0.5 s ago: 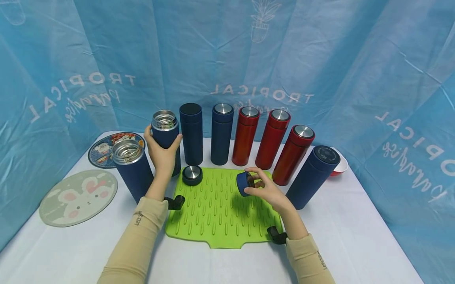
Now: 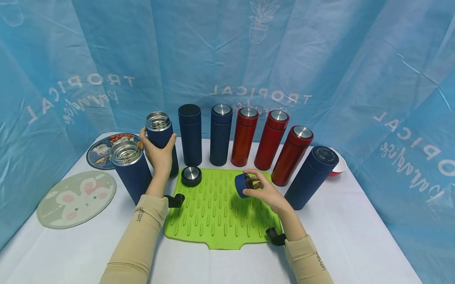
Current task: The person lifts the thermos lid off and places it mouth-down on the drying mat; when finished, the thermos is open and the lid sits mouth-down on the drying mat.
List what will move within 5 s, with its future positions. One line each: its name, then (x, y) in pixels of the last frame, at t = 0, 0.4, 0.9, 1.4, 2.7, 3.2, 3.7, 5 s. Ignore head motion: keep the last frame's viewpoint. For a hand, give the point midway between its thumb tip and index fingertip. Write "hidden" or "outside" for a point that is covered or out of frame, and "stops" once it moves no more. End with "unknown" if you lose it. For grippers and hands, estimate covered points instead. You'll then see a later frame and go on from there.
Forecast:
navy lid with glossy black top: (243, 185) (242, 185) (239, 183) (234, 180) (224, 173) (220, 172) (216, 173) (213, 174)
left hand: (157, 130) (156, 130) (156, 132) (156, 132) (191, 153) (189, 172) (181, 187) (178, 196)
right hand: (238, 180) (237, 180) (234, 177) (230, 176) (219, 169) (214, 168) (210, 169) (207, 172)

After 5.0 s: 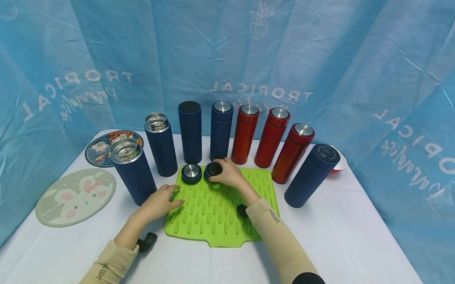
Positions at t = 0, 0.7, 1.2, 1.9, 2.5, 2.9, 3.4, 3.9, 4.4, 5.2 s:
right hand: (207, 169) (206, 171) (210, 166) (233, 163) (244, 168) (251, 175) (257, 182) (257, 187) stops

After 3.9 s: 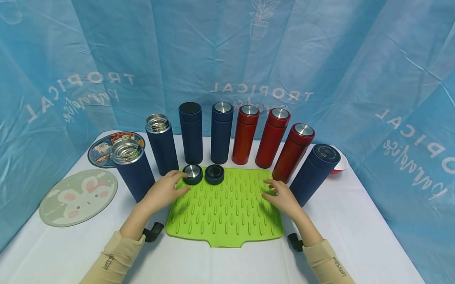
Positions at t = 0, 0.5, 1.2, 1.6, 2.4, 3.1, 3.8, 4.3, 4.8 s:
navy blue thermos body: (192, 140) (192, 140) (192, 140) (192, 140) (194, 141) (201, 151) (203, 165) (204, 173) (203, 175)
navy lid with matte black top: (190, 110) (190, 110) (190, 110) (190, 111) (191, 112) (210, 121) (239, 156) (245, 169) (245, 175)
left hand: (186, 180) (195, 145) (188, 126) (186, 123) (189, 123) (203, 132) (222, 159) (226, 171) (228, 176)
right hand: (257, 187) (258, 188) (257, 188) (257, 188) (257, 188) (256, 188) (256, 179) (254, 165) (244, 164)

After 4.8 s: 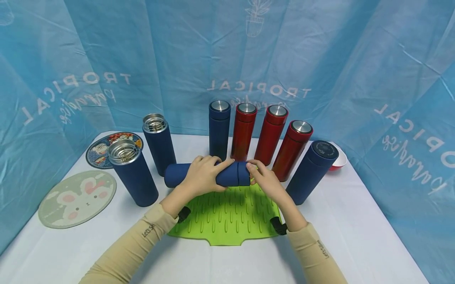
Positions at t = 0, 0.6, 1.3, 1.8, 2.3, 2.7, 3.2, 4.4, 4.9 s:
right hand: (242, 163) (238, 169) (238, 166) (237, 171) (236, 176) (239, 168) (238, 176) (238, 175) (239, 172)

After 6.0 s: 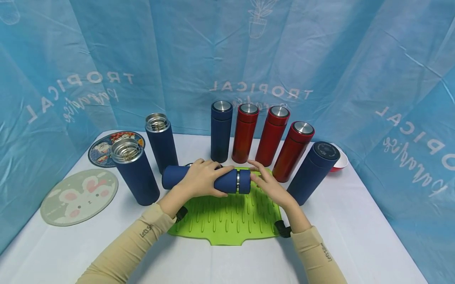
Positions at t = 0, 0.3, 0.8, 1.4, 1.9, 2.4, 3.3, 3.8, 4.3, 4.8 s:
navy blue thermos body: (200, 179) (201, 179) (200, 179) (201, 179) (201, 179) (202, 173) (197, 140) (196, 132) stops
navy lid with matte black top: (245, 181) (245, 182) (245, 182) (247, 181) (249, 181) (255, 180) (256, 184) (258, 186) stops
right hand: (243, 169) (243, 173) (243, 175) (244, 179) (246, 181) (251, 180) (253, 183) stops

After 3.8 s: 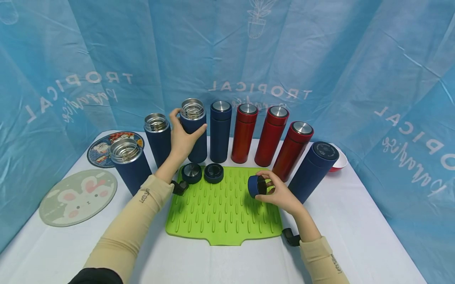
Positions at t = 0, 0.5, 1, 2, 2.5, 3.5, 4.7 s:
navy lid with matte black top: (257, 186) (256, 187) (254, 188) (255, 189) (255, 186) (248, 175) (235, 170)
right hand: (251, 185) (250, 185) (249, 186) (249, 186) (249, 183) (241, 172) (227, 167)

